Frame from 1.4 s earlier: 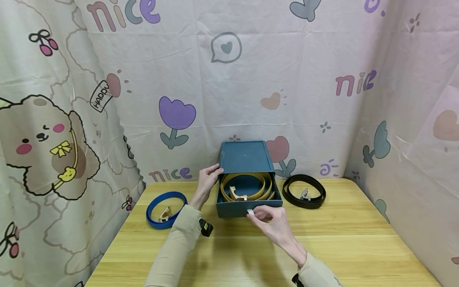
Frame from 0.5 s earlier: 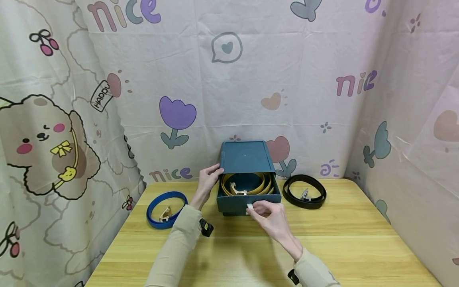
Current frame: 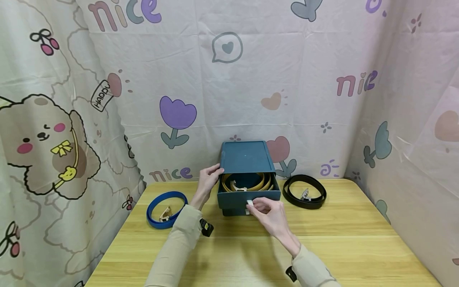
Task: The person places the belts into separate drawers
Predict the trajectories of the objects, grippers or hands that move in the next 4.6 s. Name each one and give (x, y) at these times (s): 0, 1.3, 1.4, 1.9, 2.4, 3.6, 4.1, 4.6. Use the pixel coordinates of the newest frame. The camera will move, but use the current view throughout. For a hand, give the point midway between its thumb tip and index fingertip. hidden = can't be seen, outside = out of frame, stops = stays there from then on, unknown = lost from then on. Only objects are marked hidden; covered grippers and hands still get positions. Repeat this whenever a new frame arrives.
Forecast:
top teal drawer with white tab: (248, 197) (248, 190) (248, 189) (248, 187) (248, 185) (247, 182) stops
right hand: (244, 209) (243, 201) (243, 200) (243, 197) (242, 194) (242, 189) stops

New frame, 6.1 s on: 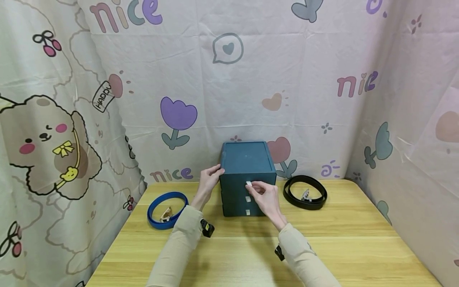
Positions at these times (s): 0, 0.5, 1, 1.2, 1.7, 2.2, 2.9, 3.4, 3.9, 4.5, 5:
right hand: (243, 188) (244, 196) (243, 203) (242, 204) (242, 203) (242, 204) (243, 206) (242, 209) (243, 212) (243, 216) (244, 219)

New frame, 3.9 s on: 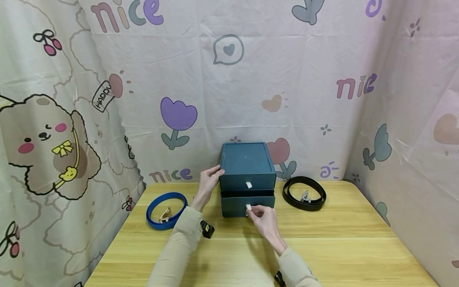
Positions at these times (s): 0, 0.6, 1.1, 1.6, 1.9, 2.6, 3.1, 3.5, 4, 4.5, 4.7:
middle teal drawer with white tab: (247, 203) (248, 204) (248, 205) (249, 206) (249, 207) (249, 209) (249, 211) (249, 212) stops
right hand: (242, 213) (243, 216) (244, 220) (245, 224) (245, 227) (245, 232) (245, 234) (245, 238) (247, 242) (248, 245) (248, 246)

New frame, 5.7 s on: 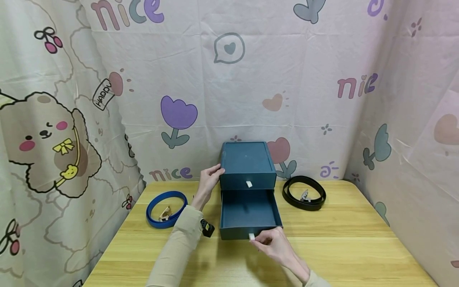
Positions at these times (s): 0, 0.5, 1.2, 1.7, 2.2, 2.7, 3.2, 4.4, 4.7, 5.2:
right hand: (247, 248) (247, 248) (257, 238) (281, 212) (300, 198) (305, 200) (303, 201) (301, 206) (298, 207) (295, 212)

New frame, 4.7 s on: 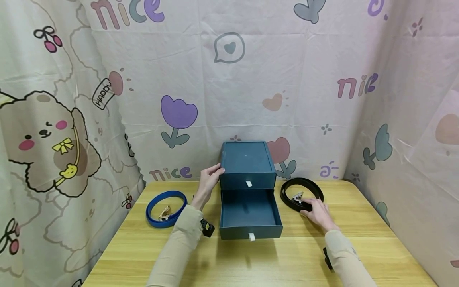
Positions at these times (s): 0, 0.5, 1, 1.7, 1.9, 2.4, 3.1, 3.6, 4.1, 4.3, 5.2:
right hand: (298, 207) (294, 212) (296, 212) (292, 213) (291, 212) (289, 212) (292, 212) (292, 212) (295, 210) (296, 208) (301, 206)

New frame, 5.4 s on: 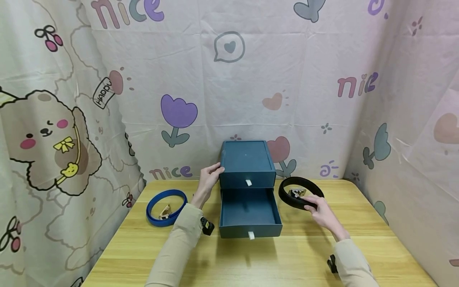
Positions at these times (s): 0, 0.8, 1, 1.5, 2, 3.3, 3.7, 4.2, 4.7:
coiled black belt: (301, 193) (302, 191) (302, 191) (301, 192) (297, 196) (261, 207) (254, 207) (251, 208) (250, 207)
right hand: (300, 204) (303, 205) (304, 206) (305, 207) (301, 210) (267, 219) (258, 219) (254, 218) (253, 214)

